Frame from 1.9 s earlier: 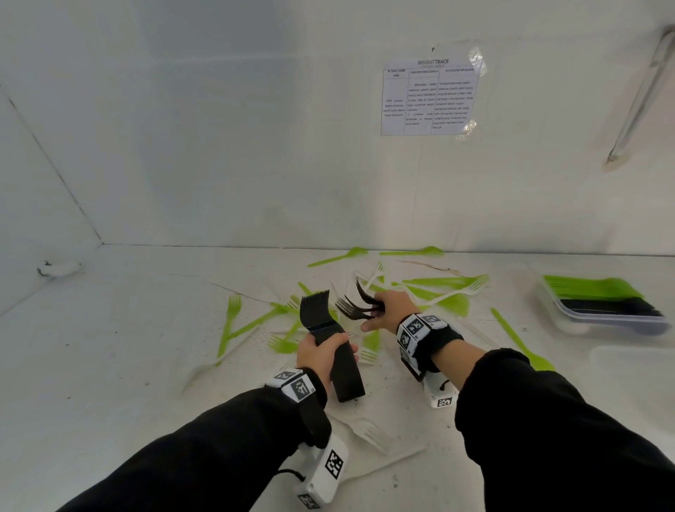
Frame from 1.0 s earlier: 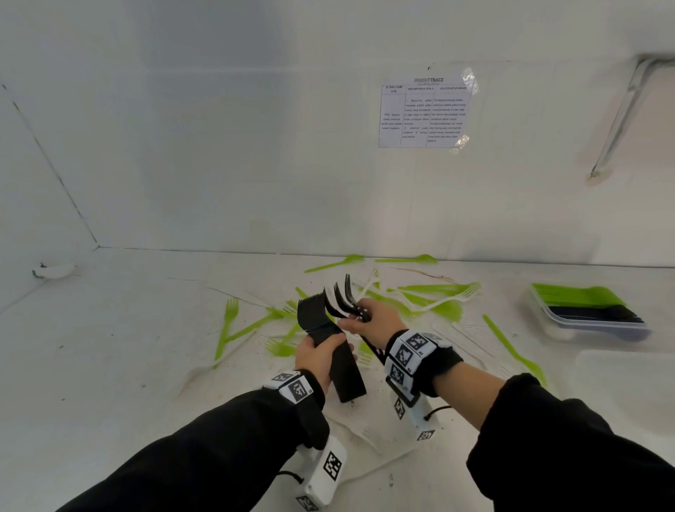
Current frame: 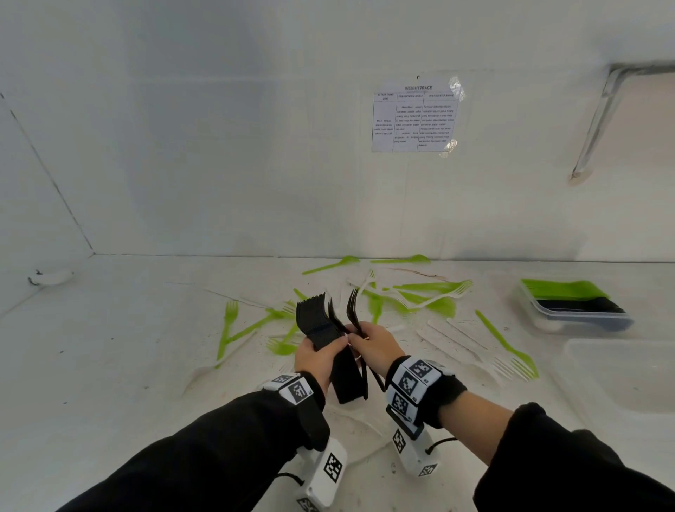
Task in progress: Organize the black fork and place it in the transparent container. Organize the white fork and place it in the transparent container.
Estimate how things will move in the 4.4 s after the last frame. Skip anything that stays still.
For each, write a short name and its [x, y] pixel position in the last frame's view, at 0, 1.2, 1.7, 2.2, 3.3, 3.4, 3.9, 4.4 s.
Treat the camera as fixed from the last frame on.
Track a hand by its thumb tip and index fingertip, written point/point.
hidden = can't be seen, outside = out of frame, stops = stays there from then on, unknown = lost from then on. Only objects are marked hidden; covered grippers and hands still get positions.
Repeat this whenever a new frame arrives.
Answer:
stack of black forks: [333, 348] [391, 350] [451, 341] [549, 304] [613, 385] [608, 385] [647, 381] [647, 381]
left hand: [346, 341]/[339, 332] [399, 342]/[391, 331] [433, 331]/[443, 323] [544, 333]/[517, 320] [635, 419]/[554, 335] [633, 418]/[553, 335] [625, 379]/[548, 343] [443, 362]/[448, 354]
right hand: [346, 335]/[338, 330] [399, 327]/[398, 315] [433, 350]/[433, 333] [533, 322]/[523, 297] [617, 381]/[602, 369] [612, 383]/[585, 366] [564, 303]/[549, 308] [462, 337]/[437, 348]

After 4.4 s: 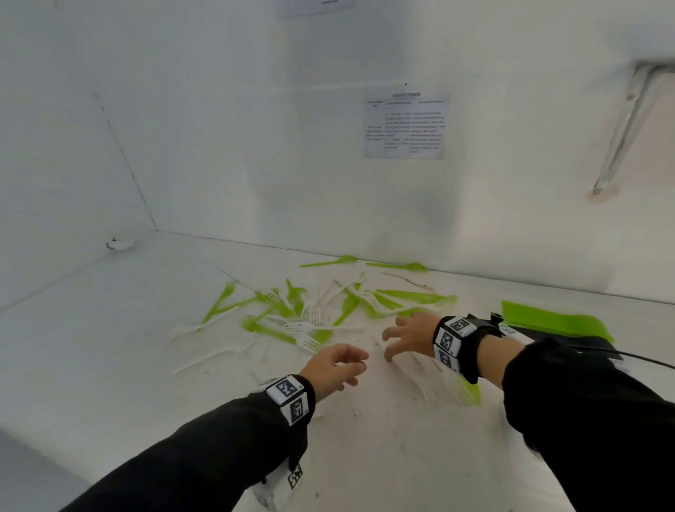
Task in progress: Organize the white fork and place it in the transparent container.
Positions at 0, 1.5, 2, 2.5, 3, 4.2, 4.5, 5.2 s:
bunch of white forks: hidden hidden [323, 335] [316, 368] [291, 328] [232, 320] [213, 311] [208, 317]
few white forks: hidden hidden hidden [357, 273] [321, 326] [252, 378] [259, 354] [262, 327]
left hand: [364, 364]/[369, 357] [365, 334]/[368, 325] [320, 316]/[320, 321] [311, 337]/[316, 337] [295, 330]/[303, 331] [232, 320]/[230, 323] [216, 308]/[213, 318] [202, 321]/[203, 324]
right hand: [405, 348]/[382, 353] [432, 364]/[438, 354] [430, 341]/[434, 338] [354, 295]/[351, 291] [326, 344]/[311, 333] [260, 380]/[254, 375] [259, 350]/[268, 345] [257, 347]/[264, 348]

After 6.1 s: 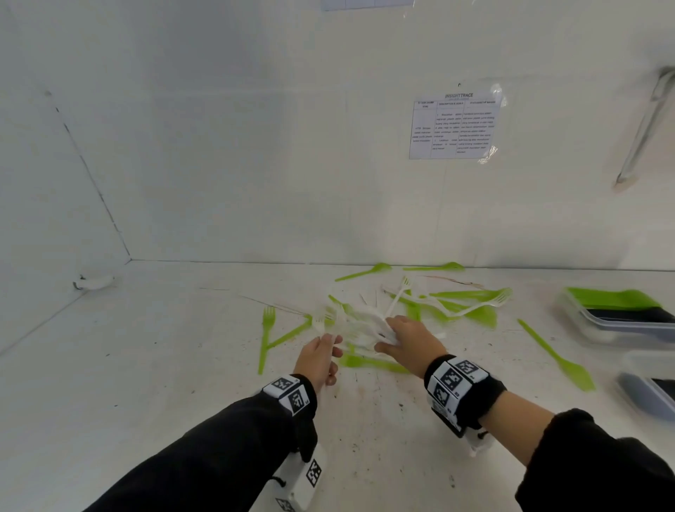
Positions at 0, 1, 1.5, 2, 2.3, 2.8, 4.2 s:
bunch of white forks: [325, 336] [395, 328] [401, 331] [397, 329] [395, 326] [395, 329] [391, 340]
left hand: [328, 336]/[342, 341] [391, 344]/[401, 340] [388, 335]/[408, 339] [385, 331]/[407, 330] [385, 336]/[404, 332] [384, 332]/[405, 331] [391, 339]/[400, 338]
right hand: [373, 342]/[381, 332] [382, 330]/[389, 338] [385, 334]/[387, 342] [380, 326]/[385, 337] [384, 329]/[389, 334] [384, 337]/[384, 334] [388, 340]/[395, 342]

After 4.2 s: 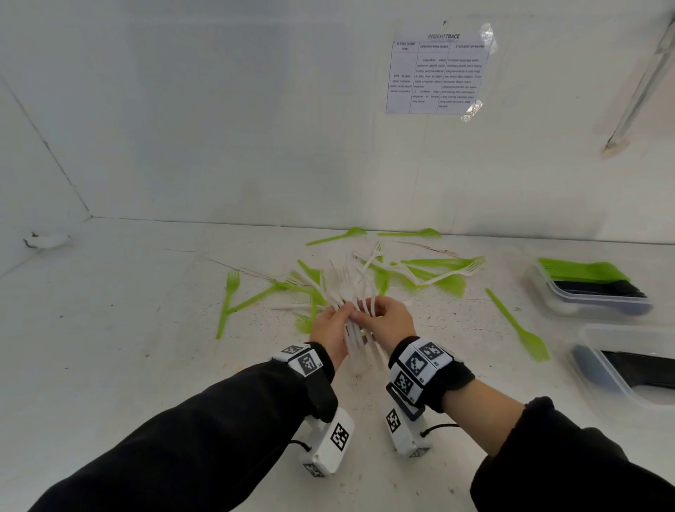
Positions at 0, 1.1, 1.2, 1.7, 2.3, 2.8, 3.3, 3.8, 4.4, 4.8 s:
bunch of white forks: [350, 308] [352, 306] [352, 306] [349, 311] [342, 316] [333, 323] [311, 323] [281, 327] [291, 315] [294, 317]
left hand: [351, 307]/[359, 307] [345, 303]/[359, 302] [343, 303]/[364, 303] [347, 309]/[367, 307] [339, 307]/[360, 310] [327, 307]/[349, 308] [305, 304]/[326, 308] [275, 300]/[291, 304] [289, 292]/[302, 296] [295, 302]/[305, 299]
right hand: [347, 308]/[356, 311] [349, 301]/[353, 311] [348, 301]/[353, 308] [344, 303]/[349, 319] [338, 311]/[348, 307] [329, 311]/[333, 310] [312, 308]/[322, 299] [355, 282]/[335, 278] [350, 283]/[342, 276] [346, 272]/[344, 258]

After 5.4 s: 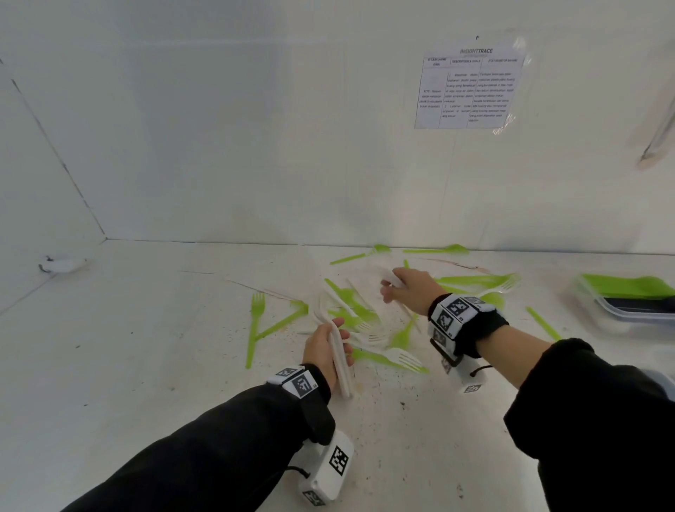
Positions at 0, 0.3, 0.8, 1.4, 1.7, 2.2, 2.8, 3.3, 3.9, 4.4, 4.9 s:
bunch of white forks: [336, 344] [338, 337] [341, 334] [338, 334] [340, 331] [338, 337] [335, 325] [337, 321] [339, 326] [337, 334] [332, 330]
left hand: [332, 326]/[347, 323] [333, 320]/[353, 318] [336, 321]/[354, 315] [334, 314]/[351, 311] [335, 317]/[348, 308] [337, 328]/[355, 319] [331, 304]/[353, 307] [329, 306]/[346, 304] [336, 309]/[348, 310] [328, 310]/[343, 310] [328, 310]/[343, 305]
right hand: [383, 289]/[384, 290] [334, 318]/[348, 321] [337, 318]/[343, 326] [336, 320]/[334, 323] [338, 322]/[342, 325] [332, 325]/[329, 319] [323, 316]/[328, 315] [339, 315]/[334, 312] [332, 321]/[330, 326] [333, 321]/[334, 322] [335, 324]/[341, 323]

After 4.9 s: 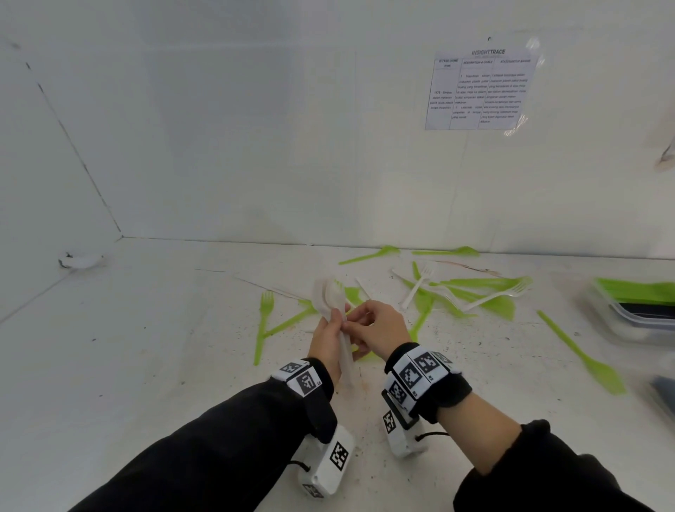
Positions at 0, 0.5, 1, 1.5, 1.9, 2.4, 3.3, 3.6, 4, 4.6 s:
bunch of white forks: [340, 329] [343, 330] [330, 335] [314, 337] [315, 341] [313, 339] [320, 319] [335, 320] stops
green plastic fork: hidden [347, 291] [347, 291] [347, 291] [323, 281] [296, 269] stops
left hand: [336, 309]/[350, 305] [336, 313]/[352, 307] [329, 314]/[339, 316] [317, 314]/[321, 318] [318, 313]/[319, 317] [315, 314]/[318, 317] [321, 302]/[326, 302] [339, 304]/[344, 306] [346, 310]/[347, 316] [344, 311]/[346, 305]
right hand: [342, 323]/[348, 322] [341, 319]/[349, 318] [345, 319]/[336, 318] [363, 303]/[346, 297] [353, 296]/[338, 298] [325, 288]/[324, 279] [335, 263]/[348, 271] [328, 273]/[339, 282] [336, 286]/[345, 287] [340, 297]/[337, 296]

